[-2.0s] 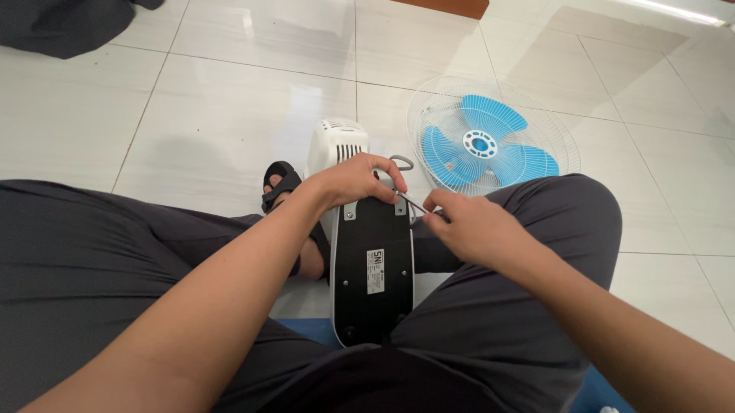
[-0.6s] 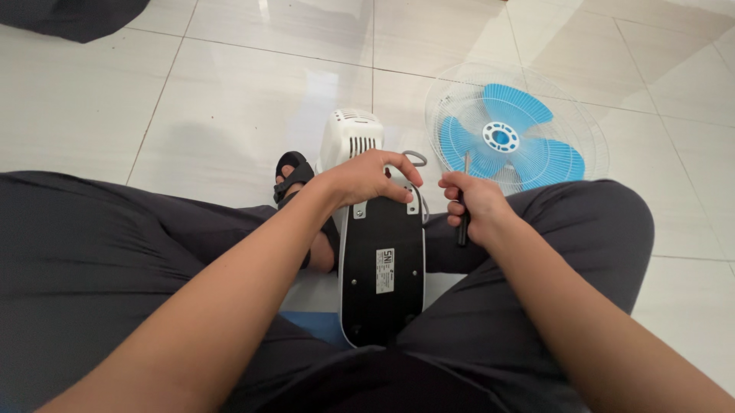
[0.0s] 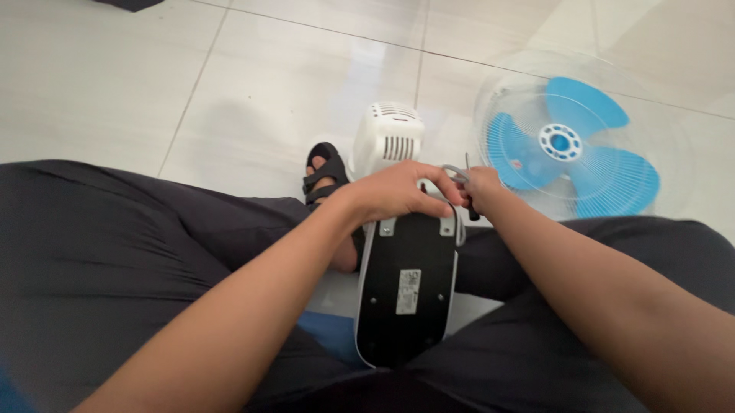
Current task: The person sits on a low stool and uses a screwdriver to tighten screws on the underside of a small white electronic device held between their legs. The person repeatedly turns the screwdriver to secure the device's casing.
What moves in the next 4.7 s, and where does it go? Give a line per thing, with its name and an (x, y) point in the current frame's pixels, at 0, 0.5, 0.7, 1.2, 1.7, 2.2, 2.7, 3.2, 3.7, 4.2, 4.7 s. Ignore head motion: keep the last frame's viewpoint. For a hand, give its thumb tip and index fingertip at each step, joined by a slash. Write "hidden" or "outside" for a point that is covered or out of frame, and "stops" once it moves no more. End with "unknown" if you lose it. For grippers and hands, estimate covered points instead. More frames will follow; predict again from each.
black-handled screwdriver: (470, 189) (469, 183) (467, 182) (512, 180) (421, 289) (414, 286) (415, 281) (419, 267) (416, 246) (405, 251) (402, 240)
left hand: (448, 215)/(455, 207) (451, 217)/(455, 210) (449, 200)/(452, 207) (422, 166)/(445, 196) (396, 174)/(424, 184) (395, 176)/(422, 184) (394, 174)/(421, 185) (392, 176)/(421, 185) (389, 177)/(416, 183) stops
right hand: (460, 172)/(457, 178) (453, 173)/(451, 174) (460, 164)/(454, 168) (510, 172)/(494, 171) (423, 303)/(404, 279) (417, 297)/(402, 278) (417, 294)/(401, 275) (421, 277)/(403, 269) (411, 251)/(438, 239) (415, 265)/(432, 267) (423, 255)/(429, 256)

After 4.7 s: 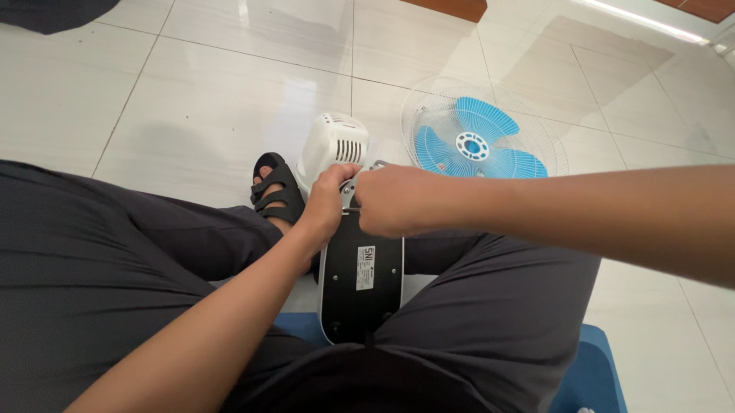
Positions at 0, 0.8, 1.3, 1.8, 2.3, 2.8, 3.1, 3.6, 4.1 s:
black-handled screwdriver: (359, 210) (375, 210) (399, 203) (400, 203) (402, 199) (403, 205) (404, 197) (411, 195) (402, 195)
left hand: (342, 167)/(366, 175) (348, 179)/(369, 171) (360, 204)/(361, 213) (357, 204)/(361, 209) (365, 214)/(367, 187) (368, 204)/(368, 196) stops
right hand: (378, 219)/(383, 222) (380, 229)/(372, 218) (397, 186)/(393, 201) (418, 186)/(422, 201) (411, 195)/(421, 194) (424, 195)/(433, 204) (418, 196)/(422, 188) (426, 196)/(428, 192) (410, 197)/(418, 190)

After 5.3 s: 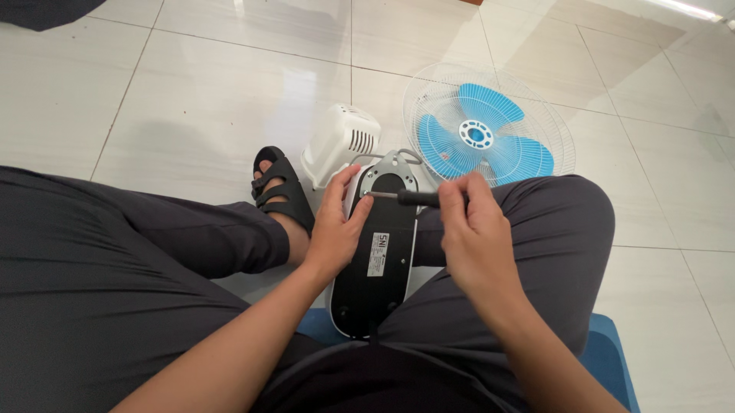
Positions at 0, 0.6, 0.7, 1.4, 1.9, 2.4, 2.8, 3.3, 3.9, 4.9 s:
right hand: (443, 185)/(441, 200) (458, 181)/(436, 198) (450, 179)/(437, 193) (433, 199)/(435, 196) (435, 195)/(441, 195) (438, 190)/(439, 198) (449, 184)/(452, 202) (442, 189)/(445, 201) (440, 208)/(445, 197) (439, 193)/(445, 193)

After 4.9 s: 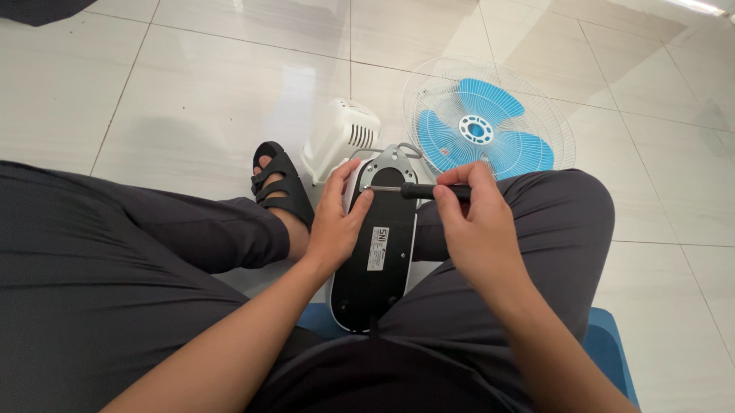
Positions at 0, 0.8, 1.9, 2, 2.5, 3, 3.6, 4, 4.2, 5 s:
left hand: (368, 193)/(356, 161) (370, 192)/(357, 162) (369, 191)/(358, 162) (369, 192)/(357, 162) (369, 191)/(358, 162) (368, 189)/(358, 162) (370, 193)/(366, 166) (371, 191)/(369, 176) stops
right hand: (438, 188)/(444, 187) (443, 183)/(446, 196) (428, 197)/(442, 196) (427, 197)/(441, 196) (436, 183)/(443, 196) (433, 186)/(433, 195) (432, 182)/(444, 195) (426, 188)/(437, 180) (444, 174)/(447, 193) (432, 183)/(441, 184)

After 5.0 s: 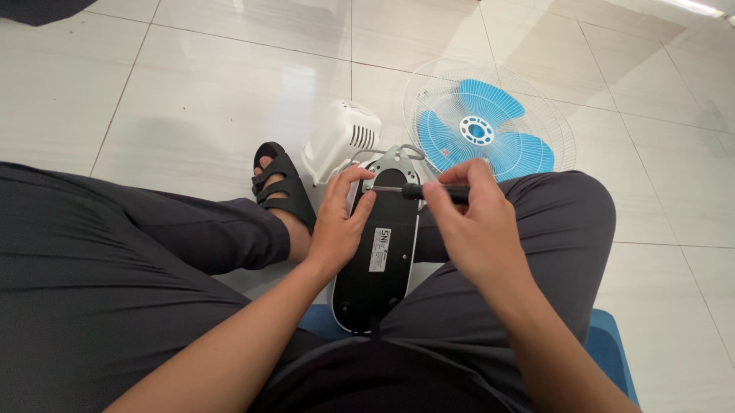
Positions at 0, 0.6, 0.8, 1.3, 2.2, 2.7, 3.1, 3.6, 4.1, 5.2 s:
left hand: (371, 194)/(368, 177) (371, 196)/(368, 178) (371, 196)/(368, 178) (371, 196)/(367, 178) (369, 195)/(374, 185) (370, 196)/(373, 181) (369, 195)/(361, 160) stops
right hand: (434, 186)/(442, 187) (444, 182)/(446, 200) (438, 188)/(446, 184) (440, 194)/(448, 187) (443, 190)/(445, 197) (447, 187)/(450, 194) (429, 201)/(436, 197) (432, 196)/(440, 188) stops

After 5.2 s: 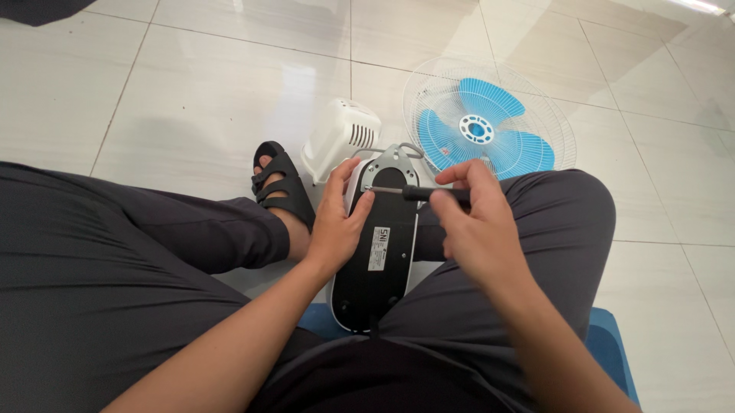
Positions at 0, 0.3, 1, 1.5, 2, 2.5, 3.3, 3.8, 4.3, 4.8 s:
left hand: (370, 194)/(357, 160) (370, 194)/(357, 160) (369, 195)/(359, 163) (370, 196)/(370, 165) stops
right hand: (436, 190)/(441, 187) (443, 189)/(445, 179) (433, 211)/(440, 194) (437, 200)/(449, 182) (441, 193)/(452, 181) (441, 195)/(446, 186) (448, 185)/(442, 191) stops

